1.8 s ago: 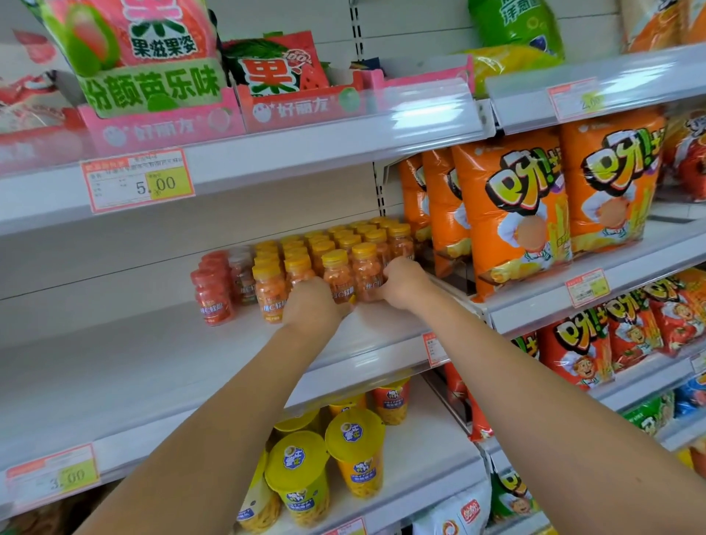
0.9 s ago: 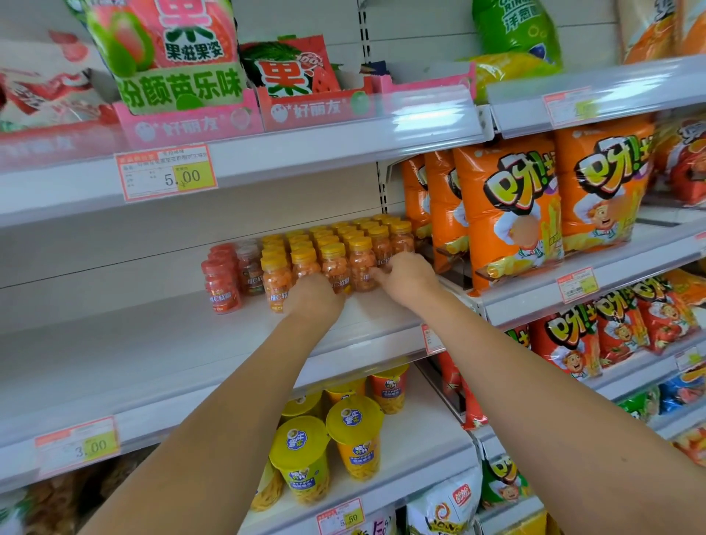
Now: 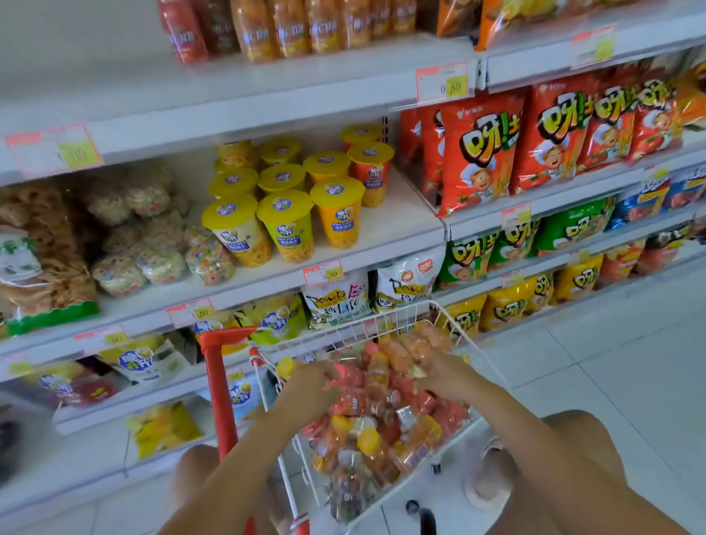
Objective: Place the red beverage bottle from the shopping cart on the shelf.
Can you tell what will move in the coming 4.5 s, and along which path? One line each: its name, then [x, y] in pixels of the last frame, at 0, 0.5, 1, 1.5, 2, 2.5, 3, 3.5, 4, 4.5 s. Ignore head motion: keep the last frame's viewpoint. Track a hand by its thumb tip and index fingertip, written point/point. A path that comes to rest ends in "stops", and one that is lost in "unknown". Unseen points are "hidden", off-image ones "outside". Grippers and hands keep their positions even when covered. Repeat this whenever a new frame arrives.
orange bottle with yellow cap: [377, 453] [377, 454] [366, 278] outside [378, 2] [388, 2] outside outside outside outside
orange bottle with yellow cap: [417, 441] [416, 446] [420, 275] outside outside [422, 4] [419, 2] outside outside outside
left hand: [343, 385]/[341, 380] [376, 461]/[370, 438] [364, 277]/[364, 261] outside outside [398, 32]/[372, 42] [386, 19]/[378, 22] [367, 11]/[370, 18] [381, 6]/[374, 20] [370, 236]/[342, 265]
right hand: [410, 383]/[418, 360] [402, 418]/[426, 429] [432, 275]/[428, 244] outside outside [412, 18]/outside [423, 1]/outside outside outside [411, 219]/[433, 221]

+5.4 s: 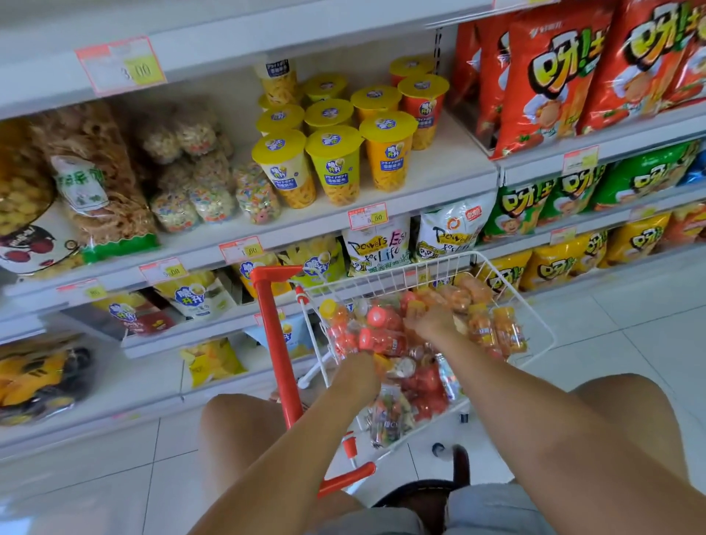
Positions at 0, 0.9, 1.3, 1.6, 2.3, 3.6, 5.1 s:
orange bottle with yellow cap: [381, 367] [381, 308] outside outside outside outside outside
orange bottle with yellow cap: [418, 314] [443, 178] outside outside outside outside outside
left hand: [366, 376]/[371, 379] [391, 301]/[368, 295] outside outside outside [359, 119]/[340, 154] [344, 296]/[328, 278]
right hand: [407, 318]/[426, 311] [424, 201]/[426, 178] outside outside outside [392, 107]/[422, 99] [437, 285]/[442, 305]

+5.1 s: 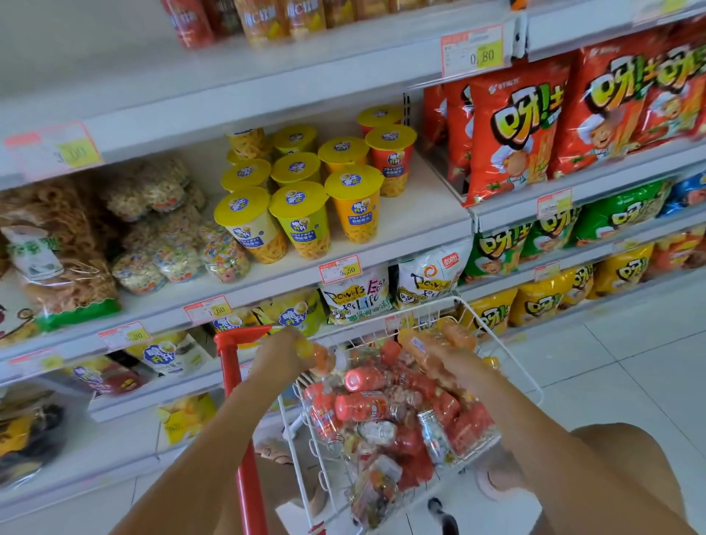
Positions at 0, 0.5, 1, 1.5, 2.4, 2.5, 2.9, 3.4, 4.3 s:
orange bottle with yellow cap: [309, 353] [299, 200] outside outside outside outside outside stops
orange bottle with yellow cap: [422, 352] [405, 207] outside outside outside outside outside outside outside
left hand: [317, 356]/[301, 336] [299, 171]/[298, 147] outside outside outside outside outside [403, 89]/[371, 127] [433, 348]/[433, 352]
right hand: [416, 339]/[423, 358] [407, 230]/[383, 225] outside outside outside outside [383, 1]/outside [415, 37]/[444, 26] [460, 347]/[464, 330]

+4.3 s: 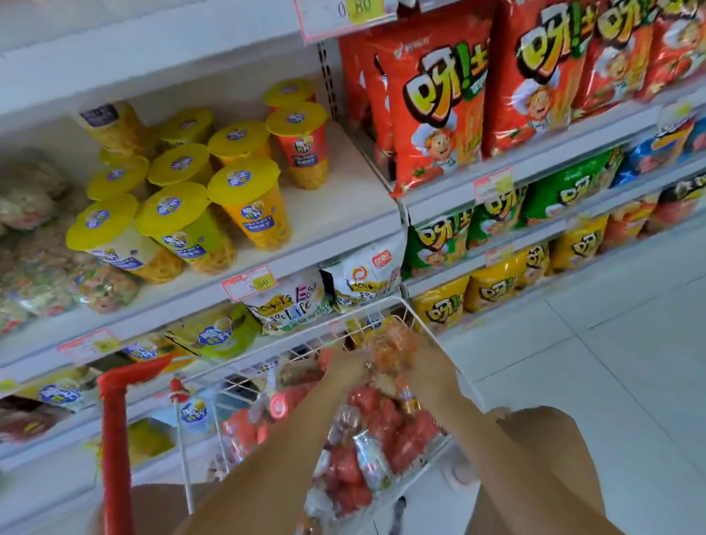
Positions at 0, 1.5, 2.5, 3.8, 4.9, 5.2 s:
orange bottle with yellow cap: [381, 359] [251, 310] outside outside outside outside
orange bottle with yellow cap: [404, 344] [332, 258] outside outside stops
left hand: [373, 357]/[370, 363] [256, 327]/[275, 304] outside outside [344, 393]/[348, 382] [377, 385]/[385, 359]
right hand: [400, 354]/[407, 332] [306, 296]/[307, 275] outside outside [422, 381]/[423, 359] [432, 389]/[420, 356]

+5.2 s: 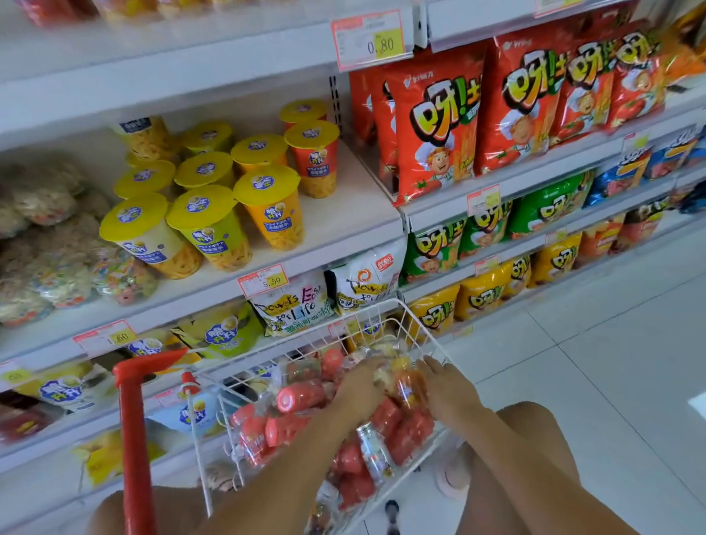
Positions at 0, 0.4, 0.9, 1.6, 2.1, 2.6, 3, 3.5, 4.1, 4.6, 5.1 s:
orange bottle with yellow cap: hidden [405, 369] [378, 373] outside outside outside outside outside stops
orange bottle with yellow cap: [409, 385] [410, 392] [419, 386] [170, 83] outside outside outside outside stops
orange bottle with yellow cap: hidden hidden hidden hidden hidden hidden hidden hidden [402, 406] [410, 380] [407, 379]
left hand: [379, 379]/[386, 356] [412, 369]/[405, 354] [377, 368]/[367, 352] outside outside outside outside/[113, 20] outside [281, 363]/[260, 391] [330, 393]/[335, 387] [310, 398]/[310, 390]
right hand: [429, 384]/[417, 355] [431, 393]/[420, 368] [419, 404]/[424, 384] [124, 40]/[143, 1] outside [134, 5]/outside [138, 3]/outside outside [362, 324]/[382, 332] [424, 394]/[423, 368] [424, 397]/[413, 354]

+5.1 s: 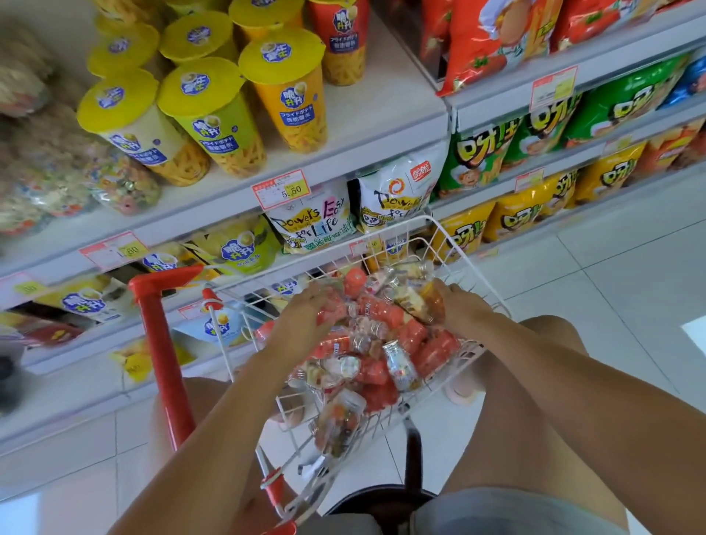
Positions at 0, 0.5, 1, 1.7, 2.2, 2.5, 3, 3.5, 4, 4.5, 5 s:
orange bottle with yellow cap: [434, 300] [434, 303] [403, 121] outside outside outside outside outside outside outside hidden
red beverage bottle: [329, 311] [275, 333] [230, 197] hidden outside outside outside outside outside outside hidden
left hand: [336, 317]/[334, 308] [329, 356]/[304, 336] [253, 188]/[225, 148] unknown
right hand: [449, 317]/[440, 275] [443, 314]/[450, 281] [382, 131]/[396, 73] outside outside outside outside outside outside [350, 192]/[376, 190] [363, 343]/[358, 328]

